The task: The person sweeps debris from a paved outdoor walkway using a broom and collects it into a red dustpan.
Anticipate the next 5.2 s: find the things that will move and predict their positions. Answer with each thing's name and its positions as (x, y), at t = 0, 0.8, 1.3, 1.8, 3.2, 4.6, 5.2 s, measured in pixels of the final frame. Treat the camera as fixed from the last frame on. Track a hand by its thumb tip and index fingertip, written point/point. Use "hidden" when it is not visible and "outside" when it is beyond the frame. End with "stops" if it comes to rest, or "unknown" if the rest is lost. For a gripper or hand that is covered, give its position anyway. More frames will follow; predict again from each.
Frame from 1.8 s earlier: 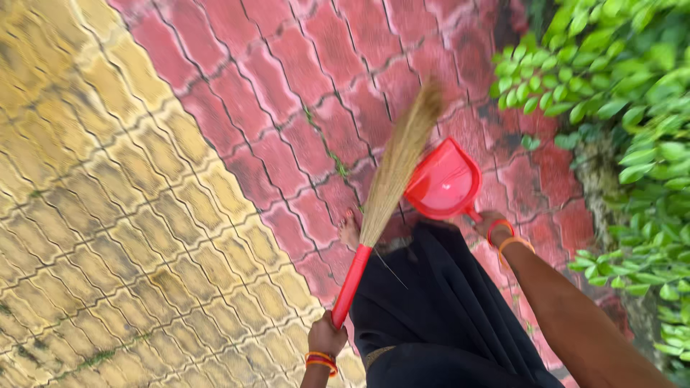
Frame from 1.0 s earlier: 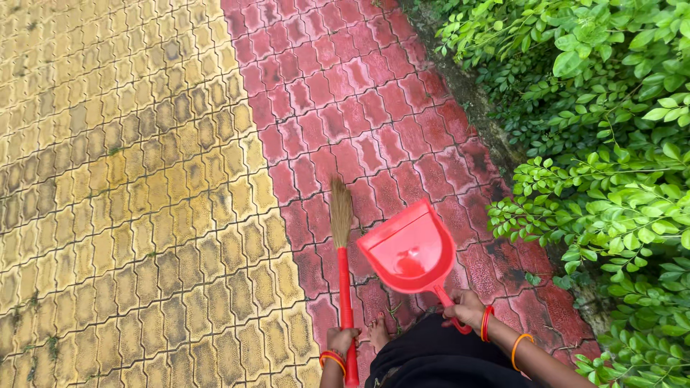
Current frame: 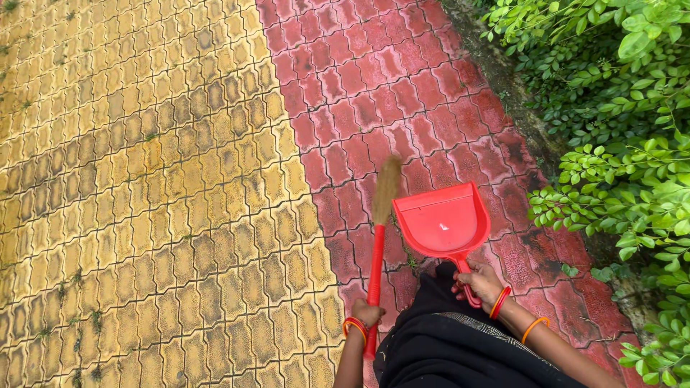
grass broom with red handle: (379, 235) (434, 213) (348, 172) (381, 163) (415, 114) (303, 57) (361, 63)
red plastic dustpan: (443, 224) (468, 171) (466, 151) (434, 115) (442, 56) (398, 16) (385, 1)
left hand: (386, 307)/(378, 310) (440, 253)/(433, 249) (368, 228)/(361, 231) (377, 210)/(371, 205) (410, 143)/(406, 146) (309, 100)/(307, 104) (355, 97)/(351, 99)
right hand: (459, 277)/(456, 269) (489, 215)/(484, 213) (485, 195)/(481, 195) (442, 156)/(440, 157) (458, 91)/(454, 92) (399, 48)/(398, 47) (386, 32)/(386, 32)

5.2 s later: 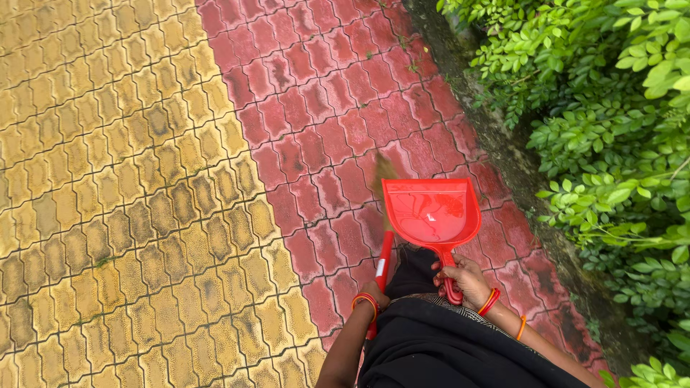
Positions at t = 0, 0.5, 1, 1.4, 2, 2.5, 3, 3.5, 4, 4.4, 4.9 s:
grass broom with red handle: (387, 239) (339, 196) (312, 177) (359, 165) (242, 148) (344, 142) (268, 93) (299, 68) (288, 39) (228, 46) (312, 64)
red plastic dustpan: (432, 213) (406, 155) (399, 130) (373, 106) (370, 103) (347, 70) (341, 53) (337, 33) (309, 21) (317, 6) outside
left hand: (387, 300)/(378, 290) (345, 273)/(339, 273) (328, 224)/(323, 228) (340, 205)/(335, 197) (270, 188)/(265, 194) (341, 164)/(336, 162) (288, 146)/(285, 153) (309, 117)/(303, 116) (273, 100)/(267, 100) (253, 79)/(249, 86) (309, 72)/(306, 73)
right hand: (442, 271)/(438, 259) (427, 199)/(422, 198) (414, 169)/(409, 169) (381, 147)/(379, 152) (373, 141)/(375, 143) (359, 106)/(368, 103) (374, 79)/(373, 80) (362, 63)/(366, 58) (328, 48)/(338, 44) (328, 34)/(337, 38) outside

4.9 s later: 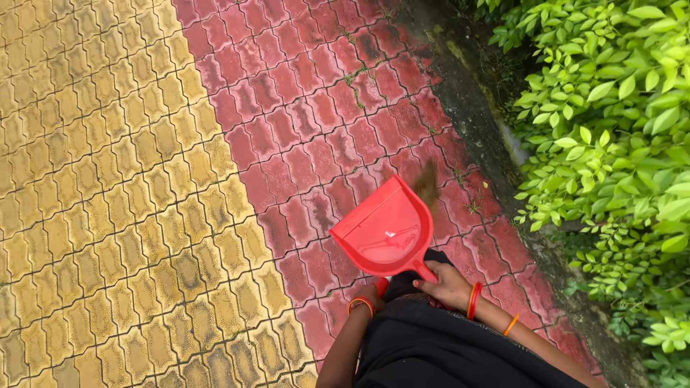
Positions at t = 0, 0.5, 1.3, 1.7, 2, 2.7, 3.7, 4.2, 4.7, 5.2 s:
grass broom with red handle: (383, 285) (294, 221) (404, 145) (256, 150) (261, 139) (277, 101) (325, 4) (187, 44) outside (246, 0)
red plastic dustpan: (386, 232) (385, 187) (353, 142) (344, 131) (347, 126) (326, 56) (278, 12) (267, 5) outside outside
left hand: (384, 303)/(376, 292) (330, 277)/(323, 283) (346, 218)/(339, 210) (270, 217)/(262, 223) (285, 186)/(280, 191) (292, 167)/(281, 172) (270, 85)/(267, 84) (226, 72)/(225, 81) (297, 54)/(299, 48) (249, 54)/(240, 58)
right hand: (414, 283)/(415, 272) (425, 227)/(420, 217) (385, 180)/(386, 170) (366, 168)/(374, 159) (364, 162)/(373, 162) (360, 78)/(363, 77) (298, 33)/(305, 35) (289, 22)/(295, 26) outside outside

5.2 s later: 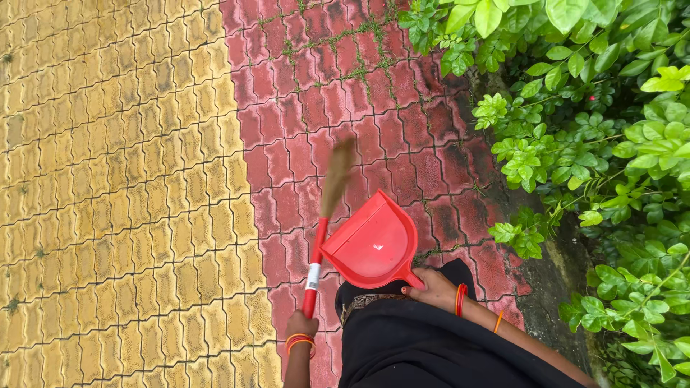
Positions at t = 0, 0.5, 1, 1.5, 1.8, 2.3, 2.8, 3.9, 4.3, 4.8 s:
grass broom with red handle: (322, 226) (297, 196) (382, 149) (234, 142) (295, 128) (376, 88) (238, 91) (221, 45) outside outside
red plastic dustpan: (373, 244) (374, 193) (326, 167) (315, 136) (326, 110) (334, 94) (338, 63) (280, 7) outside outside
left hand: (315, 317)/(304, 314) (311, 254)/(303, 252) (303, 223)/(302, 215) (262, 193)/(258, 200) (301, 179)/(297, 183) (319, 176)/(311, 175) (266, 130)/(263, 136) (244, 91)/(244, 97) (301, 56)/(298, 60) (264, 55)/(257, 63)
right hand: (403, 291)/(406, 283) (390, 240)/(396, 232) (342, 208)/(349, 207) (333, 171)/(342, 170) (343, 144)/(352, 147) (356, 126)/(361, 129) (349, 97)/(356, 103) (294, 29)/(305, 36) outside outside

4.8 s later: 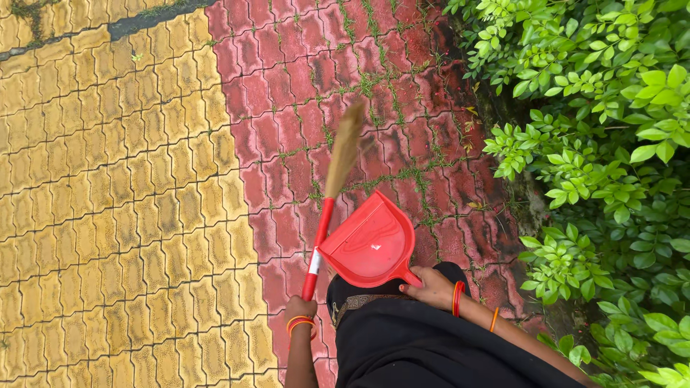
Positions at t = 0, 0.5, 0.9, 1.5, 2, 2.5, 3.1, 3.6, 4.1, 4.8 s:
grass broom with red handle: (328, 207) (277, 188) (349, 133) (239, 135) (348, 66) (220, 77) (314, 9) (218, 48) outside outside
red plastic dustpan: (371, 244) (353, 197) (318, 178) (306, 136) (315, 88) (320, 53) (272, 33) (266, 9) outside outside
left hand: (312, 299)/(302, 302) (294, 244)/(291, 246) (289, 236)/(283, 232) (259, 189)/(258, 194) (298, 165)/(292, 165) (248, 124)/(248, 131) (250, 97)/(245, 99) (226, 94)/(223, 99) (270, 53)/(266, 57) (232, 24)/(228, 32)
right hand: (402, 289)/(403, 280) (371, 240)/(376, 233) (332, 219)/(342, 214) (320, 171)/(327, 174) (339, 117)/(344, 121) (332, 84)/(338, 88) (283, 61)/(292, 65) (279, 35)/(288, 41) outside outside

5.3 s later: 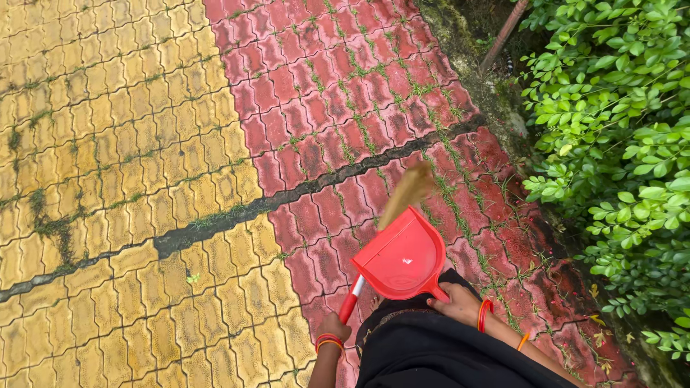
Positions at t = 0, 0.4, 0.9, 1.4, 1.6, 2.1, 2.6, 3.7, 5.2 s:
grass broom with red handle: (386, 223) (292, 227) (388, 150) (314, 177) (317, 172) (438, 119) (270, 125) (299, 80) (304, 36)
red plastic dustpan: (403, 258) (400, 236) (409, 183) (423, 166) (437, 153) (414, 145) (393, 123) (367, 53) (350, 16)
left hand: (348, 326)/(338, 321) (325, 285)/(319, 285) (400, 258)/(392, 256) (339, 240)/(331, 245) (348, 212)/(342, 216) (389, 213)/(375, 209) (295, 175)/(293, 182) (315, 131)/(312, 138) (315, 69)/(308, 75)
right hand: (429, 303)/(434, 299) (424, 274)/(429, 271) (443, 216)/(446, 216) (456, 199)/(452, 198) (464, 190)/(463, 193) (441, 176)/(440, 176) (412, 152)/(412, 155) (389, 74)/(395, 80) (368, 31)/(373, 39)

